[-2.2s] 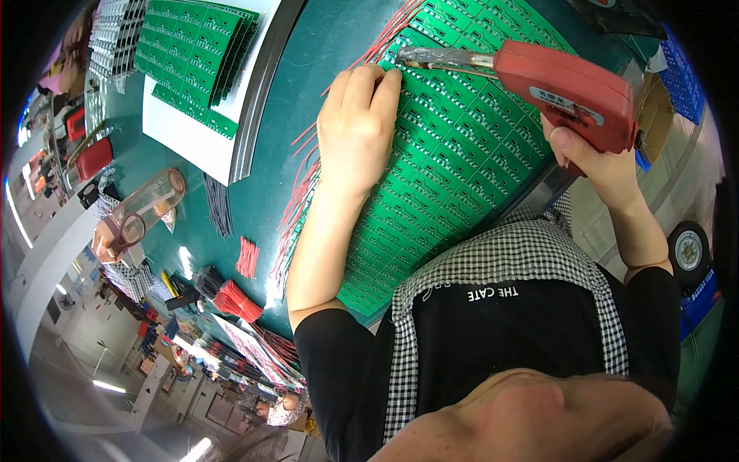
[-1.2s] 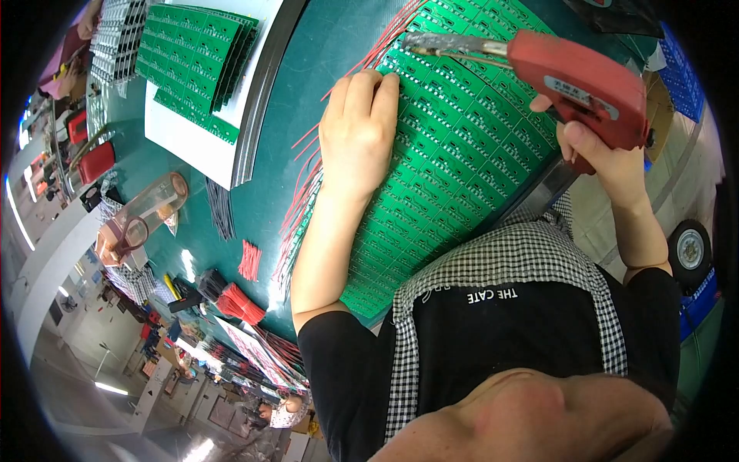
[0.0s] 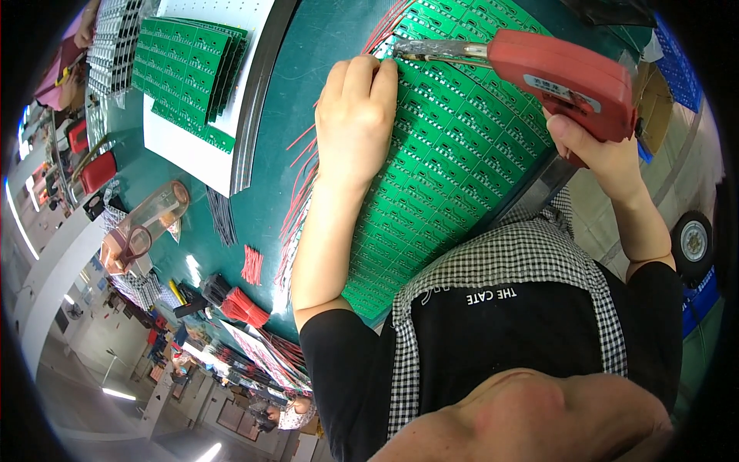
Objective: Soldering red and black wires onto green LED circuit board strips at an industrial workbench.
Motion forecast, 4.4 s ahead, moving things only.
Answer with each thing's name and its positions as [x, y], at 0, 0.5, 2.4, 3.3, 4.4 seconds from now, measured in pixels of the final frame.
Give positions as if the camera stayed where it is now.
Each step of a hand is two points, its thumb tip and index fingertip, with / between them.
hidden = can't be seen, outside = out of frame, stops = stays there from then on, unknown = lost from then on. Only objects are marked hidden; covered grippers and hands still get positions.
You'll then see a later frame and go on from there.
red soldering gun: [560, 79] [570, 77] [575, 72] hidden [599, 66]
right hand: [547, 123]/[548, 106] [558, 119]/[546, 99] [564, 115]/[561, 75] unknown

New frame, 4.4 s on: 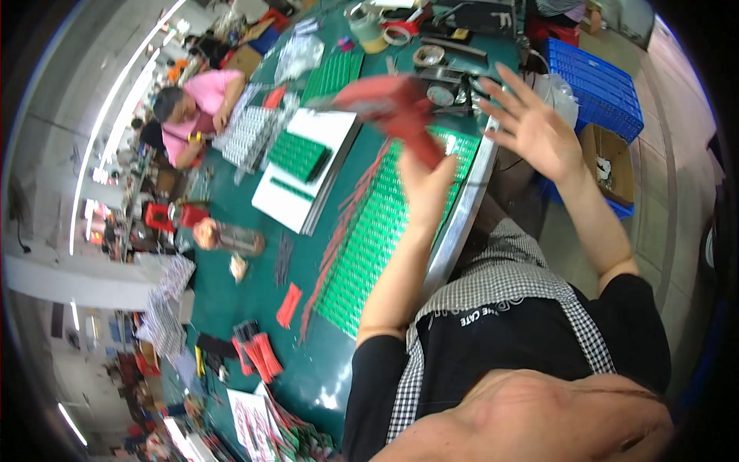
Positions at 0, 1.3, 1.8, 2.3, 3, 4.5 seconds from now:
red soldering gun: [387, 102] [366, 64] [492, 88] [509, 69] [510, 94] [534, 105]
left hand: [452, 155]/[439, 150] [421, 137]/[412, 129] [503, 153]/[485, 136] [517, 139]/[496, 122] [310, 239]/[309, 241] [290, 256]/[283, 256]
right hand: [548, 103]/[503, 70] [629, 246]/[624, 236] [525, 154]/[480, 106] [586, 117]/[542, 78] [507, 116]/[493, 99] [532, 125]/[517, 109]

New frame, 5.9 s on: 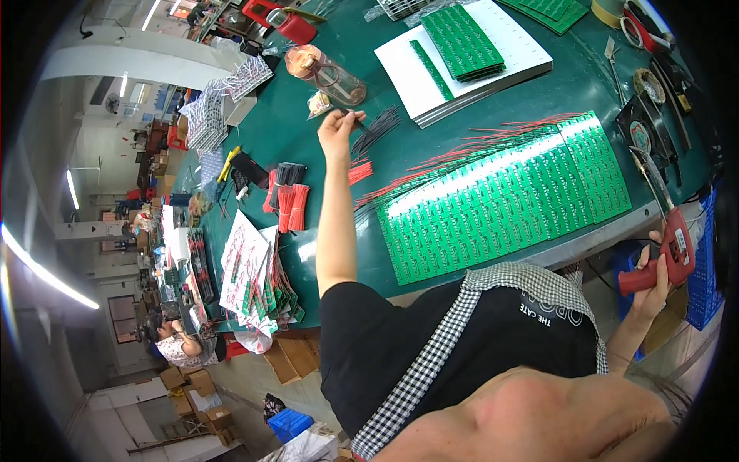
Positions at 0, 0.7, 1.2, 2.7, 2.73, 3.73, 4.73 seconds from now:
red soldering gun: [678, 246] [632, 216] [611, 241] [633, 184] [641, 181] [642, 183] [637, 190]
small bunch of black wires: [356, 121] [537, 242] [564, 239] [582, 187] [582, 187] hidden hidden
left hand: [350, 113]/[351, 113] [542, 242]/[544, 250] [574, 240]/[572, 246] [586, 192]/[591, 187] [577, 172]/[582, 167] [554, 149]/[564, 139] unknown
right hand: [660, 255]/[669, 227] [614, 227]/[633, 188] [607, 248]/[619, 206] [618, 207]/[623, 165] [624, 203]/[627, 167] [629, 197]/[629, 189] [624, 208]/[628, 180]

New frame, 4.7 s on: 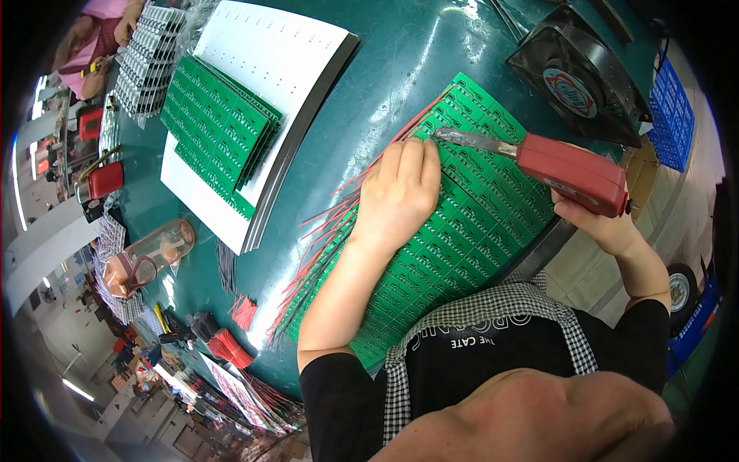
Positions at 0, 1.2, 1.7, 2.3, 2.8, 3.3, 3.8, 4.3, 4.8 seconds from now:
red soldering gun: [572, 172] [578, 155] [577, 159] [587, 147] [582, 151] [595, 150] stops
right hand: [555, 213]/[552, 156] [564, 191]/[563, 161] [564, 197]/[564, 160] [572, 184]/[570, 157] [570, 188]/[569, 155] [577, 184]/[573, 154] [577, 181]/[579, 155] stops

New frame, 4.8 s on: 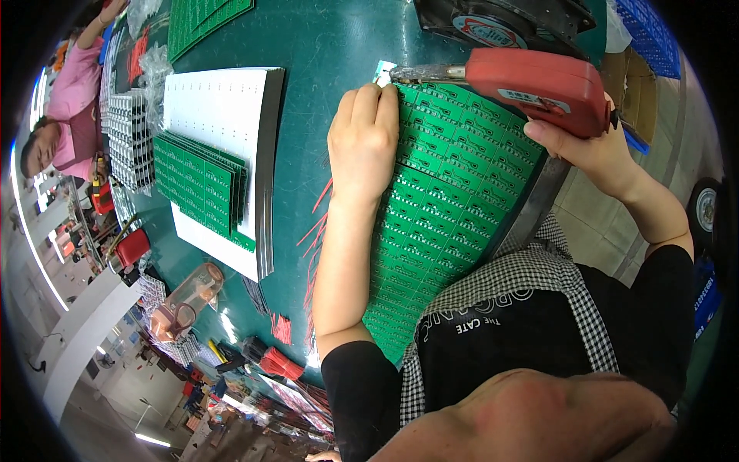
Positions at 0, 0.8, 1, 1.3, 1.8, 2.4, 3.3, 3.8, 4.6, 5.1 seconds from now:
red soldering gun: [537, 89] [638, 180] [634, 209] [608, 200] [595, 222] [583, 226] [572, 231] [574, 237] [579, 248] [573, 256]
small bunch of red wires: hidden hidden hidden hidden hidden [272, 295] [276, 301] [276, 298] [264, 297] [256, 299]
left hand: [386, 110]/[388, 87] [377, 100]/[380, 90] [335, 171]/[336, 165] [275, 299]/[274, 297] [254, 287]/[251, 284] [258, 294]/[247, 291] [278, 307]/[272, 305] [281, 305]/[276, 300] [267, 303]/[265, 298] [256, 300]/[259, 294]
right hand: [533, 136]/[528, 94] [606, 206]/[605, 162] [605, 227]/[609, 187] [582, 223]/[582, 187] [565, 245]/[561, 216] [552, 249]/[546, 216] [545, 252]/[540, 217] unknown

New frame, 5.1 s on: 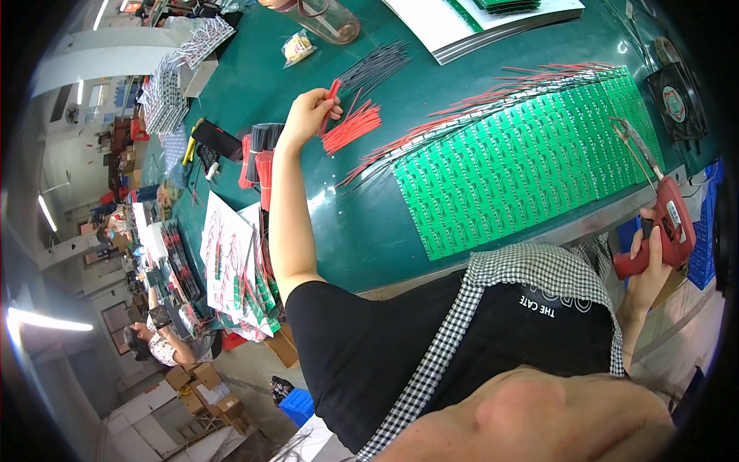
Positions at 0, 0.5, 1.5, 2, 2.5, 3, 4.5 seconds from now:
red soldering gun: [674, 221] [676, 222] [504, 239] [553, 196] [586, 176] [610, 173] [545, 201]
small bunch of red wires: [330, 102] [289, 147] [445, 242] [360, 197] [427, 191] [446, 187] [432, 178]
left hand: [333, 100]/[339, 100] [286, 141]/[291, 134] [456, 234]/[465, 236] [412, 203]/[415, 196] [421, 195]/[420, 193] [439, 189]/[442, 185] [417, 181]/[424, 168]
right hand: [654, 228]/[662, 206] [656, 231]/[665, 206] [505, 251]/[513, 204] [522, 224]/[528, 186] [576, 195]/[565, 170] [599, 190]/[588, 169] [520, 225]/[523, 206]

